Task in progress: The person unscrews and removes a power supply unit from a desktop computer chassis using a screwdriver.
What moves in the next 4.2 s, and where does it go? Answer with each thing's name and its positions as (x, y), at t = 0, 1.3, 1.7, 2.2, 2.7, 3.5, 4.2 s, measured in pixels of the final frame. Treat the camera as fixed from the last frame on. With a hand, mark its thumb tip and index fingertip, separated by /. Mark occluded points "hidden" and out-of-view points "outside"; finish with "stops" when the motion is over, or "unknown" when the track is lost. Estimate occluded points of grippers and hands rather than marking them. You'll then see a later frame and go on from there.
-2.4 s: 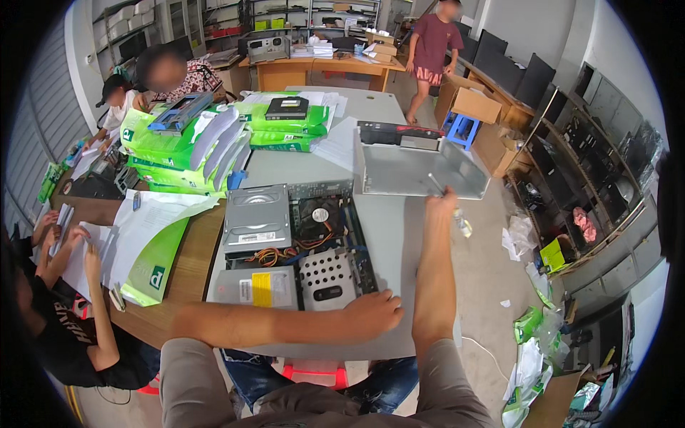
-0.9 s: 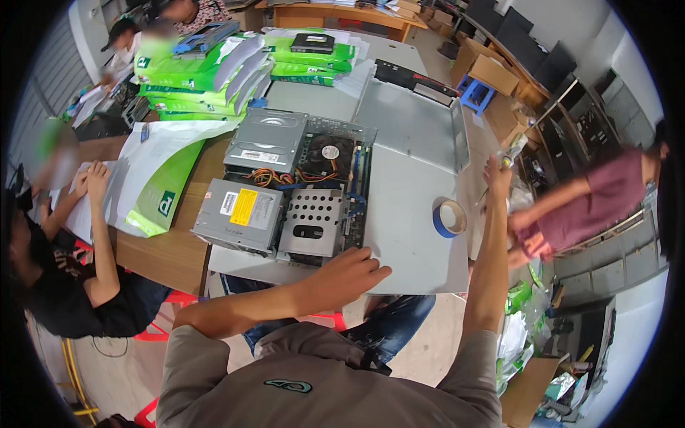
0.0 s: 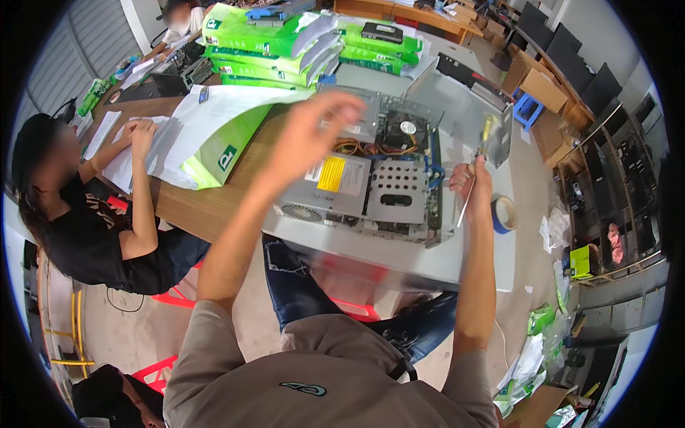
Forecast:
long screwdriver with yellow-grey handle: (478, 160) (467, 155) (551, 197) (408, 309) (381, 310) (379, 303) (376, 297)
left hand: (352, 119)/(360, 110) (320, 158)/(343, 167) (327, 160)/(343, 167) (333, 167)/(343, 163) (336, 172)/(343, 167) (337, 169)/(345, 167) (371, 275)/(377, 260)
right hand: (486, 155)/(466, 168) (466, 160)/(460, 174) (548, 191)/(535, 185) (396, 320)/(391, 314) (378, 316)/(389, 282) (379, 308)/(384, 272) (381, 311)/(365, 288)

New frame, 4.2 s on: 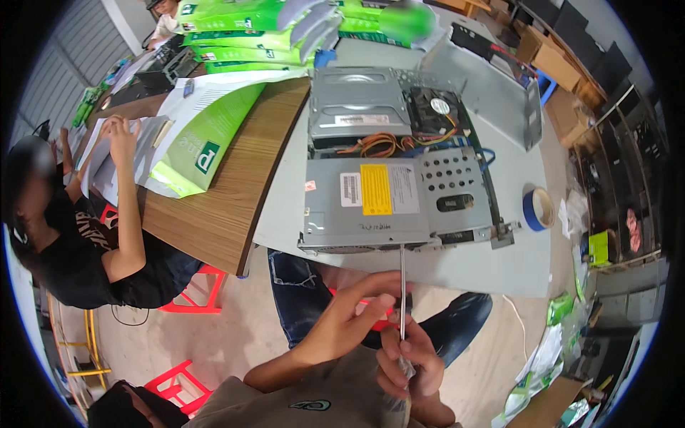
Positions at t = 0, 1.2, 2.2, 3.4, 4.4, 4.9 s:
left hand: (396, 299)/(403, 277) (402, 294)/(414, 296) (407, 297)/(414, 284) (414, 295)/(420, 286) (402, 296)/(412, 290) (411, 296)/(418, 293)
right hand: (408, 344)/(388, 313) (420, 379)/(382, 354) (391, 376)/(389, 351) (414, 374)/(387, 352) (420, 366)/(388, 343) (387, 363)/(399, 337)

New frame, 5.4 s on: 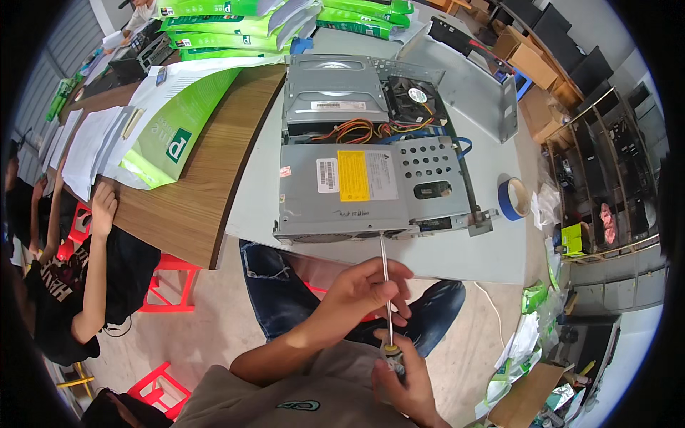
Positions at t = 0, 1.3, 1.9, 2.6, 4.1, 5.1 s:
left hand: (398, 287)/(406, 280) (393, 284)/(403, 282) (392, 280)/(412, 279) (395, 282)/(404, 282) (385, 282)/(400, 268) (389, 286)/(393, 261)
right hand: (372, 367)/(376, 336) (371, 360)/(373, 344) (396, 361)/(368, 355) (418, 358)/(388, 352) (386, 370)/(371, 335) (379, 358)/(368, 340)

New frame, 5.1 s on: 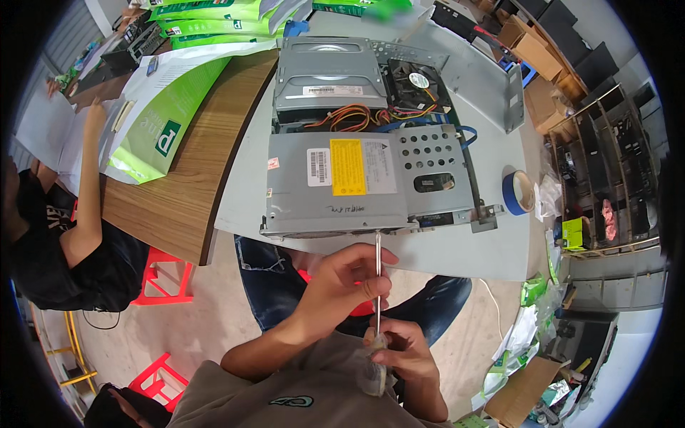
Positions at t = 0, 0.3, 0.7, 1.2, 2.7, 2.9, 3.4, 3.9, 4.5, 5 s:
long screwdriver with yellow-grey handle: (378, 315) (381, 313) (382, 312) (404, 333) (446, 221) (444, 214) (444, 221) (444, 224) (444, 217) (378, 316)
left hand: (387, 286)/(391, 259) (382, 277)/(393, 249) (366, 249)/(385, 236) (455, 270)/(453, 255) (251, 198)/(259, 205) (274, 154)/(279, 148) (294, 142)/(296, 138) (298, 133)/(296, 132) (297, 126)/(308, 126) (298, 122)/(310, 122)
right hand: (375, 358)/(365, 338) (394, 352)/(367, 328) (375, 362)/(374, 323) (396, 367)/(398, 337) (420, 223)/(426, 213) (414, 216)/(421, 212) (412, 221)/(420, 217) (411, 220)/(421, 219) (409, 217)/(415, 217) (367, 337)/(363, 323)

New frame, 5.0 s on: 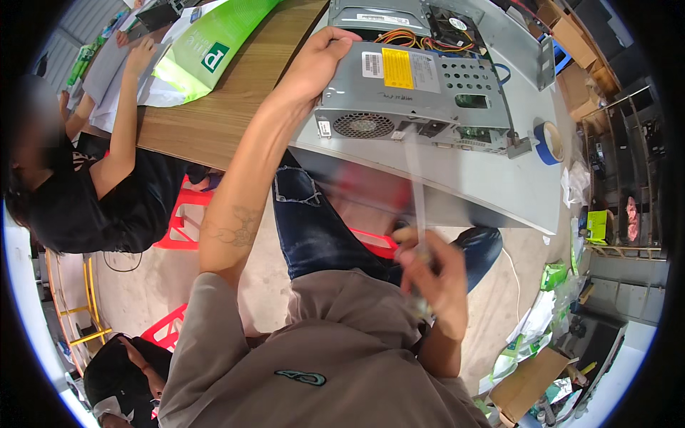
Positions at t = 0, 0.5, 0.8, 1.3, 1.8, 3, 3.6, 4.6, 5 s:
long screwdriver with yellow-grey handle: (421, 230) (358, 240) (359, 231) (360, 229) (358, 230) (358, 237) (361, 239) (357, 246) (356, 242)
left hand: (352, 40)/(362, 44) (314, 61)/(321, 55) (339, 172)/(339, 160) (349, 174)/(354, 164) (347, 175)/(348, 166) (341, 167)/(351, 163) (351, 167)/(359, 165) (336, 71)/(340, 43) (335, 74)/(343, 44)
right hand: (408, 253)/(403, 238) (356, 256)/(359, 216) (358, 251)/(358, 213) (359, 252)/(358, 214) (356, 252)/(354, 214) (381, 272)/(337, 260) (383, 270)/(357, 258) (377, 271)/(354, 241) (356, 273)/(356, 234)

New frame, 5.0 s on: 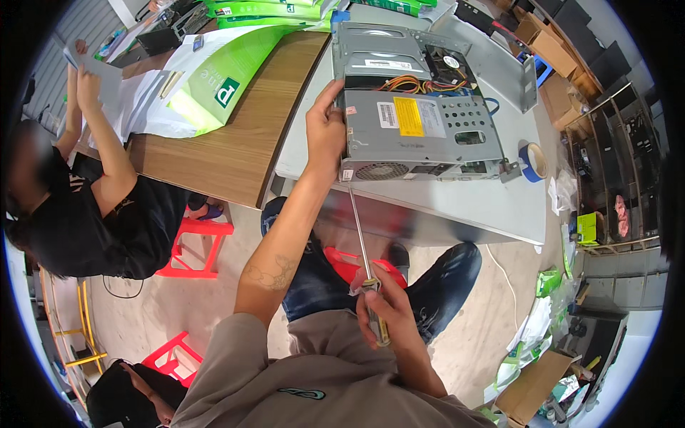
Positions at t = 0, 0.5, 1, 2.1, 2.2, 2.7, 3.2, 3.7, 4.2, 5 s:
long screwdriver with yellow-grey handle: (367, 267) (371, 261) (354, 262) (364, 264) (363, 261) (362, 263) (363, 262) (362, 260) (363, 258) (376, 262)
left hand: (339, 113)/(346, 85) (339, 111)/(341, 85) (334, 117)/(340, 94) (352, 87)/(342, 65) (351, 88)/(338, 61) (342, 96)/(340, 61) (343, 94)/(339, 61) (346, 94)/(340, 62) (344, 94)/(340, 62) (341, 98)/(339, 63)
right hand: (370, 295)/(365, 261) (374, 265)/(349, 253) (355, 269)/(340, 251) (384, 301)/(369, 275) (381, 301)/(369, 274) (379, 302)/(366, 274) (383, 301)/(370, 276) (384, 297)/(368, 286) (387, 294)/(371, 293) (404, 294)/(381, 272)

